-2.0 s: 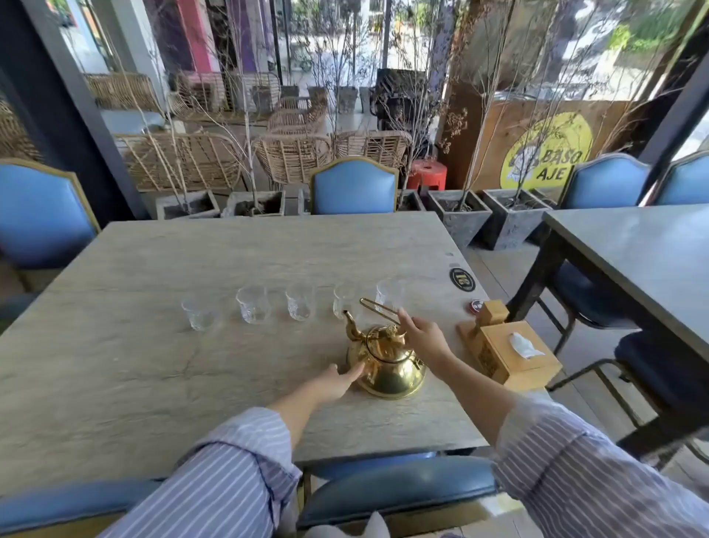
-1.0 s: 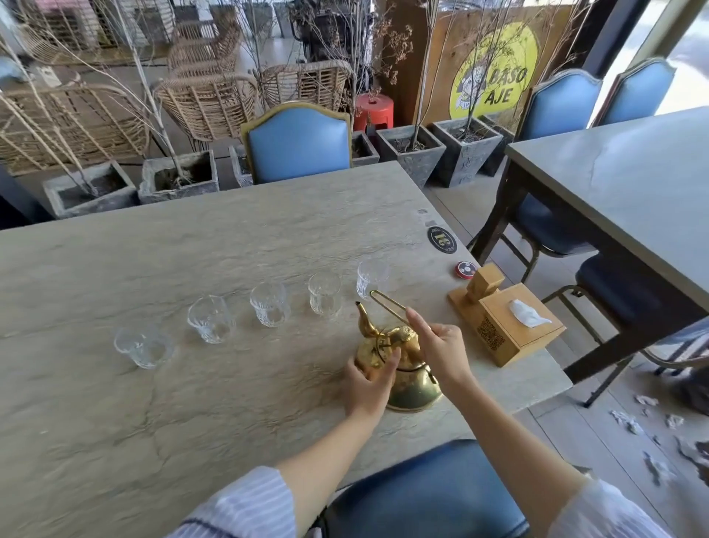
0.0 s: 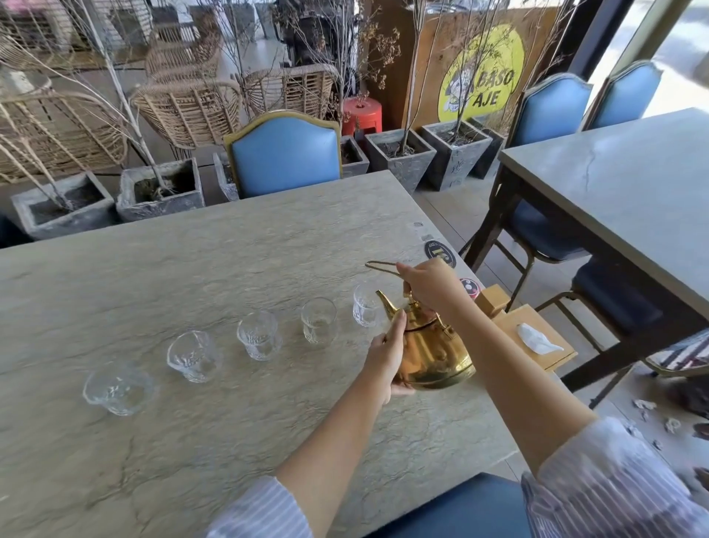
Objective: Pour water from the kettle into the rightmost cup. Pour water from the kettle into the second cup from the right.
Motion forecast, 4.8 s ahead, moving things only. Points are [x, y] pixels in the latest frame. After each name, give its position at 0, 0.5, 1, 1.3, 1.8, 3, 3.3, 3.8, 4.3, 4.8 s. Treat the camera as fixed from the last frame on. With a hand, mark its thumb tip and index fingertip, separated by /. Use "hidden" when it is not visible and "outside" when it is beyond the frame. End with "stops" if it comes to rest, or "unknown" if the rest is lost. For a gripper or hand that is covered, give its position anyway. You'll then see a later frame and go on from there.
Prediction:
golden kettle: [430, 348] [444, 343] [456, 344] [462, 343] [461, 341] [407, 358] [391, 364] [390, 358] [395, 357] [396, 354]
left hand: [404, 305]/[399, 334] [421, 296]/[414, 332] [436, 295]/[425, 331] [443, 293]/[432, 328] [439, 290]/[428, 327] [389, 321]/[370, 346] [372, 321]/[366, 352] [363, 317]/[368, 352] [366, 318]/[374, 353] [363, 316]/[376, 343]
right hand: [398, 263]/[410, 294] [405, 252]/[413, 283] [411, 248]/[421, 281] [418, 243]/[426, 276] [419, 241]/[424, 273] [388, 267]/[391, 303] [357, 270]/[356, 302] [346, 261]/[355, 285] [347, 252]/[355, 277] [341, 236]/[349, 260]

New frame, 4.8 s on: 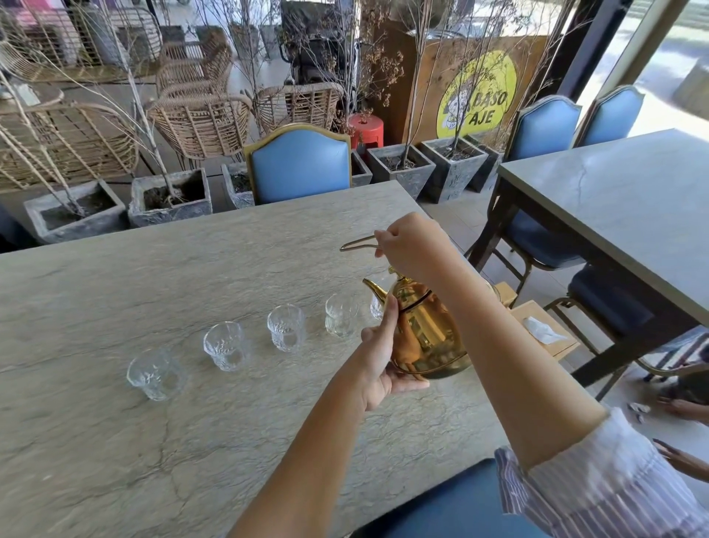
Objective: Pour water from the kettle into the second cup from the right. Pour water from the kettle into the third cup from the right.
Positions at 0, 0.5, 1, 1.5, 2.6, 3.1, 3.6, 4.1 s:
golden kettle: [427, 332] [422, 338] [399, 354] [375, 361] [357, 350] [354, 349] [358, 345] [355, 355]
left hand: [399, 296]/[403, 327] [396, 306]/[394, 337] [383, 326]/[365, 341] [355, 333]/[341, 352] [325, 325]/[333, 354] [318, 322]/[332, 352] [319, 321]/[335, 350] [323, 332]/[328, 359]
right hand: [379, 228]/[383, 251] [385, 237]/[391, 261] [385, 274]/[388, 303] [353, 282]/[346, 306] [309, 260]/[315, 277] [301, 253]/[308, 270] [300, 243]/[307, 261] [307, 259]/[315, 277]

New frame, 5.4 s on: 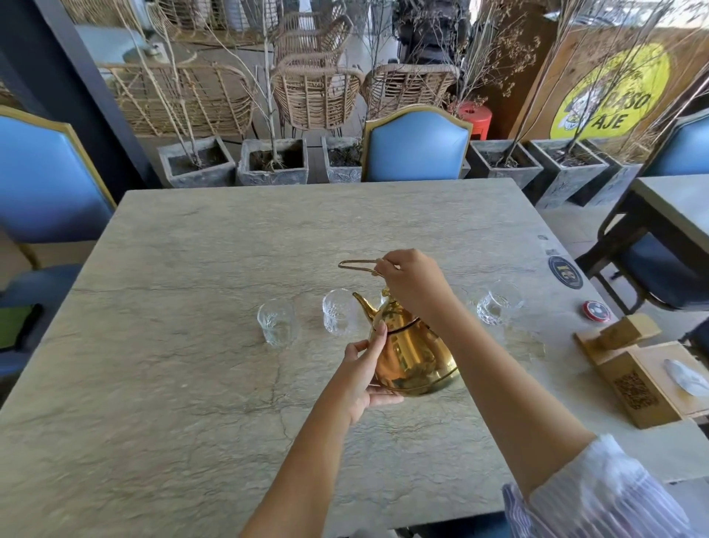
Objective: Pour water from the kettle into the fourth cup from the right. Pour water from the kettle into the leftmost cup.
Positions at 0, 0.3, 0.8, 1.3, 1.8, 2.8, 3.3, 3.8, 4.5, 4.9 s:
golden kettle: [412, 349] [414, 348] [417, 346] [424, 339] [431, 333] [397, 352] [364, 344] [348, 339] [345, 324] [348, 322]
left hand: [390, 324]/[380, 348] [389, 323]/[386, 352] [387, 321]/[389, 352] [390, 316]/[397, 347] [394, 313]/[400, 341] [377, 333]/[362, 342] [337, 328]/[333, 340] [315, 325]/[324, 347] [303, 313]/[325, 329] [307, 313]/[329, 332]
right hand: [382, 259]/[385, 279] [378, 256]/[380, 273] [373, 252]/[376, 272] [373, 239]/[378, 258] [377, 229]/[381, 249] [377, 265]/[373, 284] [332, 255]/[326, 268] [294, 255]/[293, 272] [276, 242]/[281, 260] [270, 239]/[278, 256]

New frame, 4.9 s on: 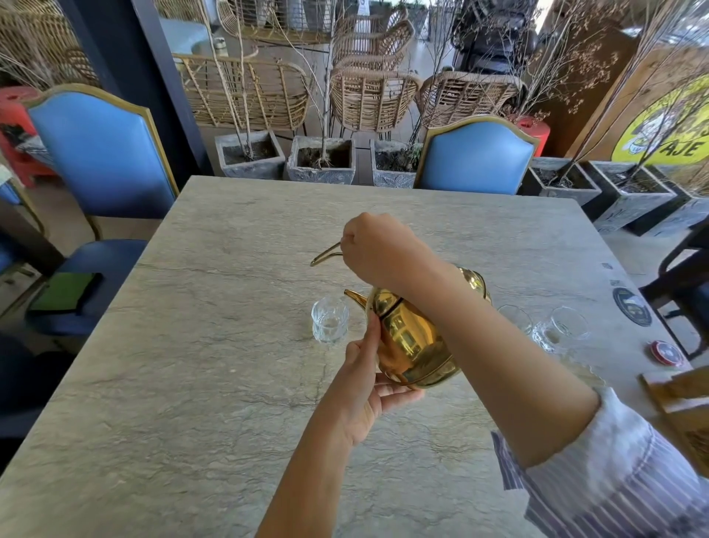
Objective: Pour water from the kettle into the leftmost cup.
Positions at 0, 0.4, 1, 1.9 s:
golden kettle: [421, 333] [427, 332] [423, 347] [474, 398]
left hand: [379, 318]/[394, 339] [381, 319]/[398, 338] [388, 333]/[392, 350] [466, 385]/[396, 365]
right hand: [351, 239]/[359, 257] [351, 235]/[357, 254] [369, 251]/[365, 267] [487, 315]/[516, 361]

